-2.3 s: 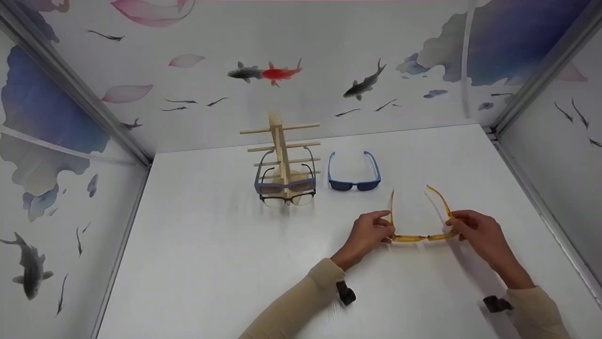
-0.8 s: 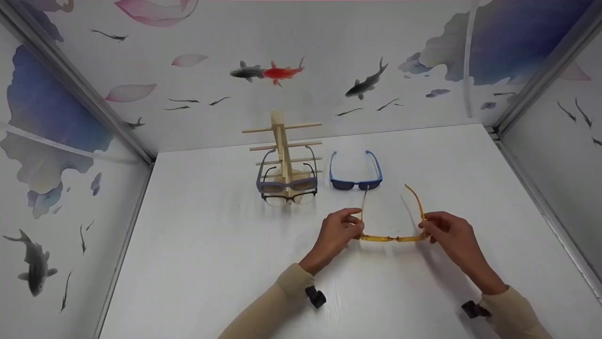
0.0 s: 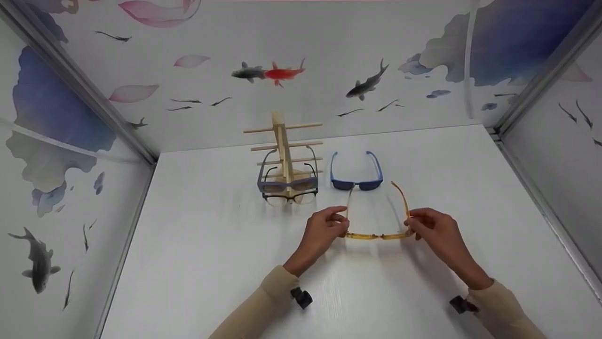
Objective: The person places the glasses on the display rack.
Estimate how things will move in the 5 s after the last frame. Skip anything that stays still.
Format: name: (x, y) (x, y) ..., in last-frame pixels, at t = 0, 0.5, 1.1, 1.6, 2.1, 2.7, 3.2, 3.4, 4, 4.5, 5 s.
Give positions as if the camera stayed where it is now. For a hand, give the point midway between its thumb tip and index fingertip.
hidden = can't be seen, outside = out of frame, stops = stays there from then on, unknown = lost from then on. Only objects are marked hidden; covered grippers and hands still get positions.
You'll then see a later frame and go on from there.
yellow glasses: (378, 236) (371, 233) (363, 229) (354, 224) (345, 221) (327, 217) (312, 215) (306, 212) (298, 199) (293, 190) (290, 185)
left hand: (352, 215) (344, 212) (336, 208) (325, 204) (315, 201) (297, 197) (281, 196) (276, 194) (267, 183) (264, 175) (262, 168)
right hand: (410, 218) (402, 215) (394, 210) (386, 204) (378, 199) (361, 194) (345, 192) (340, 188) (332, 178) (328, 169) (325, 166)

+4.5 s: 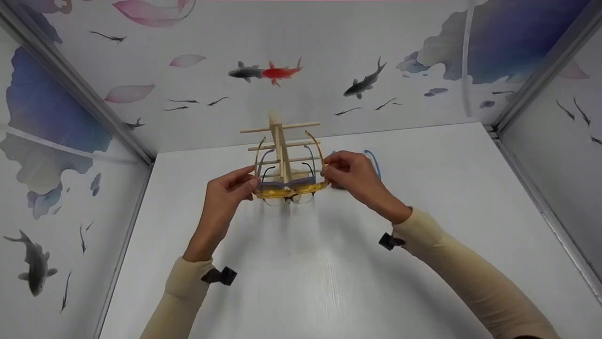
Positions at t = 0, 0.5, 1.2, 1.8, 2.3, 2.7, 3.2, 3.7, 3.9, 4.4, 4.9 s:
yellow glasses: (291, 190) (288, 185) (286, 176) (284, 173) stops
left hand: (262, 175) (259, 169) (257, 161) (256, 157) (257, 157) (256, 157) (257, 158) (253, 159) (250, 166) (255, 195) (279, 212)
right hand: (326, 169) (323, 165) (319, 158) (317, 156) (317, 155) (316, 155) (316, 155) (322, 153) (331, 156) (353, 167) (367, 179)

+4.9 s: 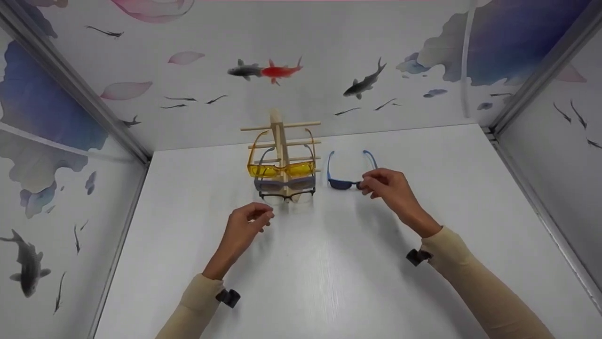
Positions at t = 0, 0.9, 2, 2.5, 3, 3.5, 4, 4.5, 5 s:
blue sunglasses: (354, 184) (354, 184) (354, 184) (354, 184) (354, 184) (360, 181) (363, 190) (364, 205) (370, 220)
left hand: (278, 212) (319, 217) (344, 201) (340, 192) (339, 186) (341, 186) (338, 189) (340, 198) (342, 209)
right hand: (366, 180) (385, 192) (387, 190) (384, 183) (383, 177) (384, 178) (387, 187) (393, 197) (397, 207)

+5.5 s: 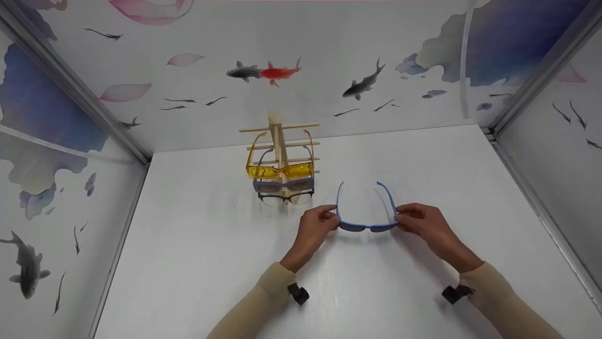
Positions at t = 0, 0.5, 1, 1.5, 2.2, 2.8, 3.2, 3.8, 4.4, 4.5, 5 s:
blue sunglasses: (368, 227) (368, 226) (367, 223) (367, 219) (368, 210) (368, 202) (367, 196) (363, 189) (359, 182) (357, 182) (346, 179)
left hand: (342, 212) (342, 210) (340, 205) (339, 200) (338, 192) (337, 183) (335, 178) (330, 171) (324, 163) (322, 163) (311, 160)
right hand: (399, 213) (400, 214) (401, 210) (401, 206) (404, 196) (406, 188) (405, 182) (403, 175) (400, 167) (399, 166) (387, 162)

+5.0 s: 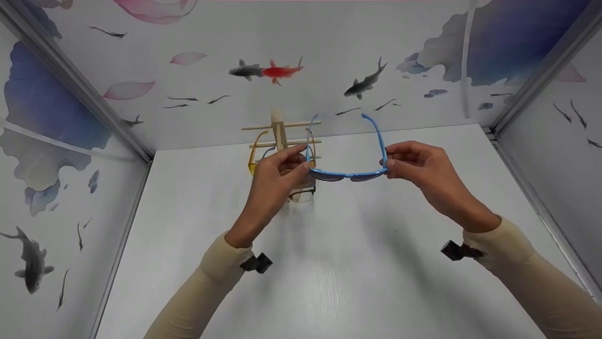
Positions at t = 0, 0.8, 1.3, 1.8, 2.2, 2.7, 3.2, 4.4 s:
blue sunglasses: (348, 176) (316, 169) (297, 164) (286, 153) (279, 151) (273, 151) stops
left hand: (313, 158) (280, 153) (262, 149) (252, 138) (246, 136) stops
right hand: (389, 160) (357, 152) (340, 146) (327, 137) (321, 136) (316, 137) (314, 138) (322, 145)

